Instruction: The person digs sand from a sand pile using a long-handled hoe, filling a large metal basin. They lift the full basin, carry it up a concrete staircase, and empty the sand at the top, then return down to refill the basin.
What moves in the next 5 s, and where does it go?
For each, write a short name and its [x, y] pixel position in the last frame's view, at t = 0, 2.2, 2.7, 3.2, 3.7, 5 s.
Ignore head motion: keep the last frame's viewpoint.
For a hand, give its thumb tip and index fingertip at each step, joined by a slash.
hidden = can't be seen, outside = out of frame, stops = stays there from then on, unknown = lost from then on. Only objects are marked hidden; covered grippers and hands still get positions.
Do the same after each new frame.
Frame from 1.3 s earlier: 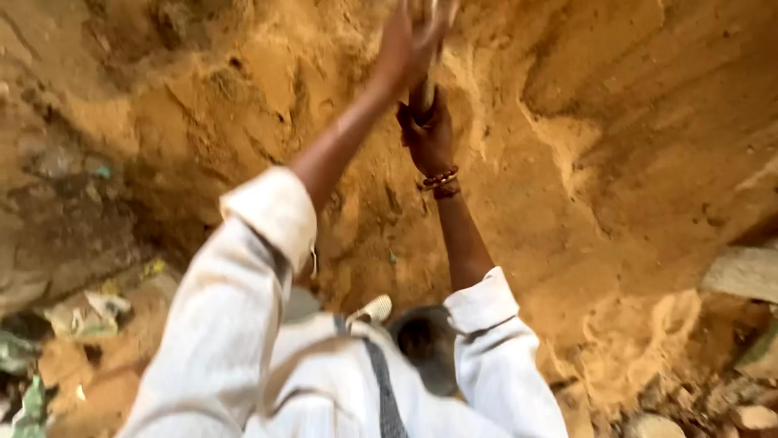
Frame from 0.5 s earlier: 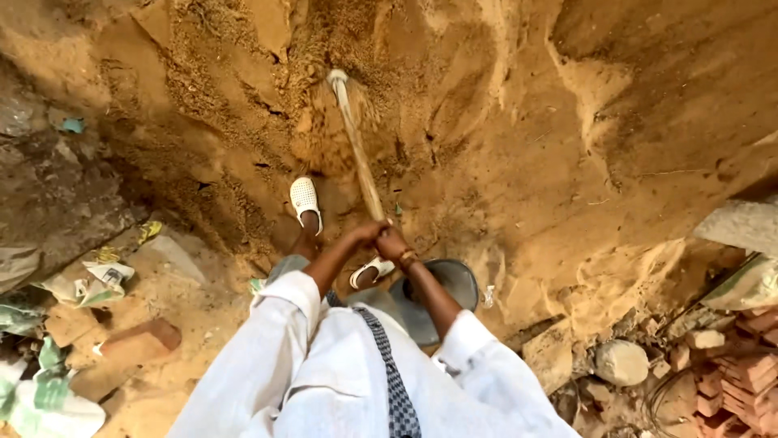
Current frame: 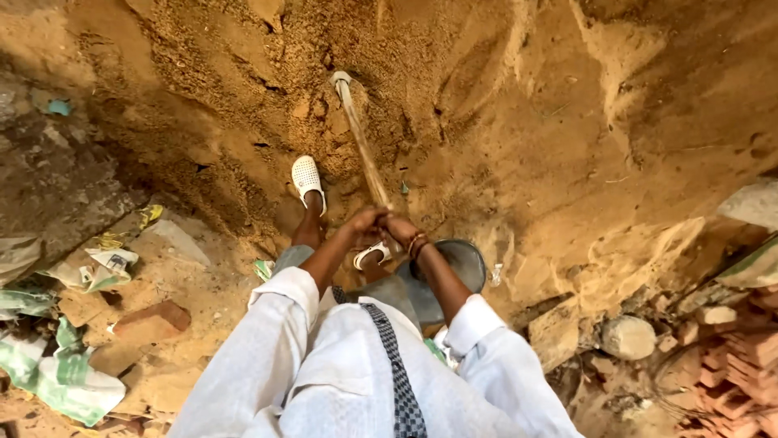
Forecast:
long-handled hoe: [359, 136] [309, 69] [281, 10] [427, 228] [452, 254] [369, 259]
left hand: [389, 205]/[392, 215] [363, 173]/[355, 172] [344, 77]/[355, 87] [430, 224]/[431, 227] [446, 260]/[441, 266] [370, 299]/[356, 279]
right hand: [379, 218]/[374, 224] [347, 195]/[351, 199] [336, 112]/[334, 118] [475, 418]/[476, 399] [459, 426]/[461, 414] [481, 394]/[478, 385]

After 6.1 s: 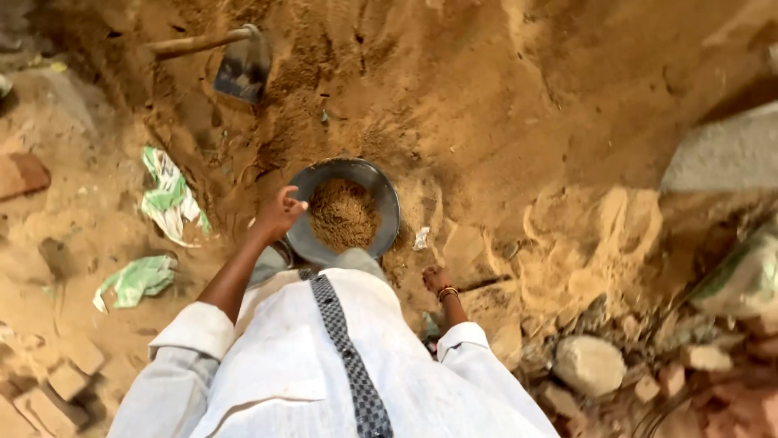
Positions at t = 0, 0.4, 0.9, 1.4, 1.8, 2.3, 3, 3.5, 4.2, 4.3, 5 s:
large dark metal basin: [342, 213] [342, 213] [342, 213] [349, 216] [349, 219] [359, 232] [352, 241] [326, 247] [259, 209] [249, 200] [240, 196]
left hand: [303, 206]/[292, 190] [281, 251]/[274, 246] [306, 222]/[299, 221] [309, 212]/[292, 201] [300, 212]/[285, 208] [307, 232]/[297, 241] [287, 231]/[278, 241] [220, 272]/[225, 276] [145, 229]/[132, 232] [135, 216]/[121, 218] [136, 200]/[110, 198]
right hand: [422, 270]/[423, 277] [413, 246]/[412, 249] [405, 252]/[406, 255] [405, 277]/[406, 281] [412, 243]/[412, 254] [412, 211]/[413, 219] [418, 203]/[423, 207] [391, 162]/[401, 162] [336, 129]/[351, 136] [329, 125]/[343, 134] [287, 98]/[309, 106]

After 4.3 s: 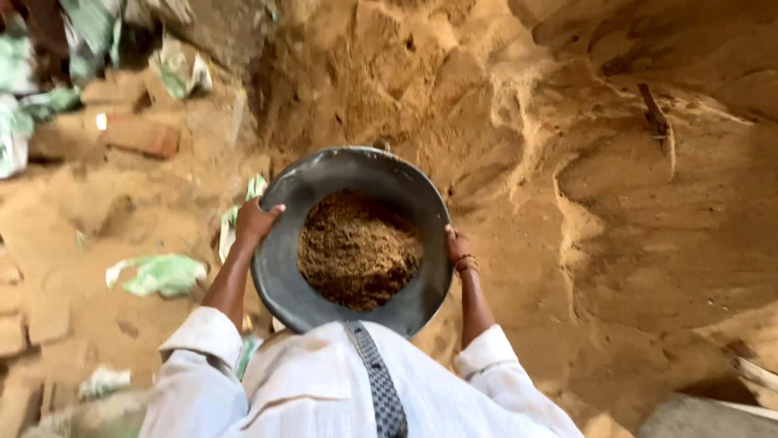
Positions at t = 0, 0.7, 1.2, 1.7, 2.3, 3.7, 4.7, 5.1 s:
large dark metal basin: [353, 243] [347, 236] [337, 232] [275, 222] [125, 270] outside outside outside
left hand: [285, 208]/[265, 203] [288, 197]/[262, 185] [259, 206]/[233, 208] [177, 250]/[161, 261] [24, 356]/[47, 367] outside outside outside
right hand: [447, 225]/[446, 236] [433, 193]/[436, 206] [368, 143]/[386, 151] [260, 112]/[282, 103] [3, 159]/[27, 127] outside unknown

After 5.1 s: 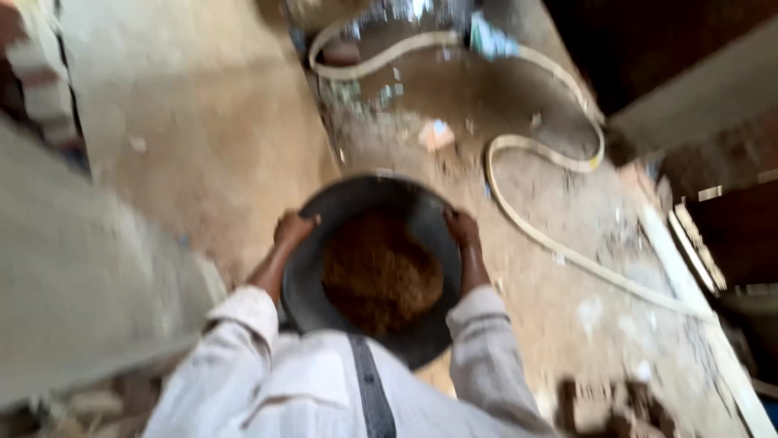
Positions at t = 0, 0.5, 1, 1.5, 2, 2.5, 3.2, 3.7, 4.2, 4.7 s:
large dark metal basin: [373, 270] [342, 179] [301, 94] [279, 28] outside outside outside outside outside outside
left hand: [321, 218]/[297, 217] [279, 141]/[262, 151] [233, 62]/[219, 77] outside/[183, 6] outside outside outside outside outside outside
right hand: [442, 209]/[452, 215] [395, 103]/[407, 116] [342, 16]/[355, 24] outside outside outside outside outside outside outside

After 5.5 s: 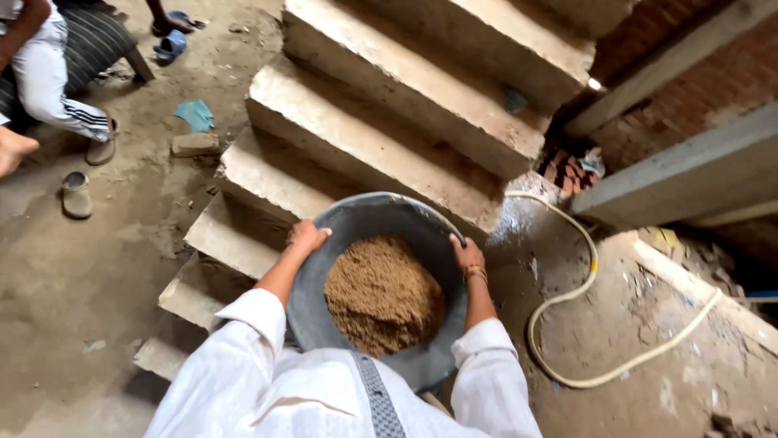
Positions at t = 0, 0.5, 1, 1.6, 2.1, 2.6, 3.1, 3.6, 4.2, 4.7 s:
large dark metal basin: [379, 290] [379, 246] [391, 192] [437, 134] [455, 103] [470, 48] outside outside outside outside
left hand: [330, 233]/[312, 228] [328, 189]/[313, 188] [334, 138]/[313, 135] [384, 71]/[362, 66] [414, 32]/[396, 32] outside outside outside outside outside
right hand: [451, 235]/[460, 243] [454, 189]/[463, 197] [472, 127]/[484, 140] [537, 73]/[550, 90] [553, 61]/[558, 81] [563, 4]/[567, 30] outside outside outside outside

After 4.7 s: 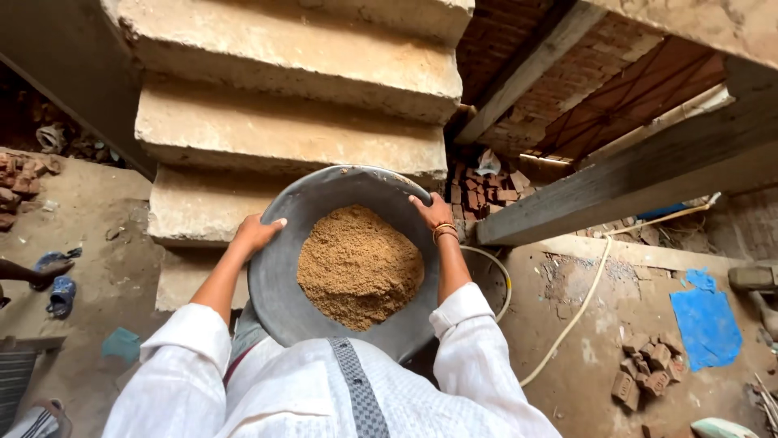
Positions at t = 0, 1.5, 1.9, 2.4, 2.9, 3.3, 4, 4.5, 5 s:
large dark metal basin: [346, 263] [387, 63] outside outside outside outside outside outside outside
left hand: [285, 221]/[272, 220] [317, 21]/[290, 37] outside outside outside outside outside outside outside/[212, 29]
right hand: [410, 196]/[424, 200] [455, 5]/[471, 28] outside outside outside outside outside outside outside

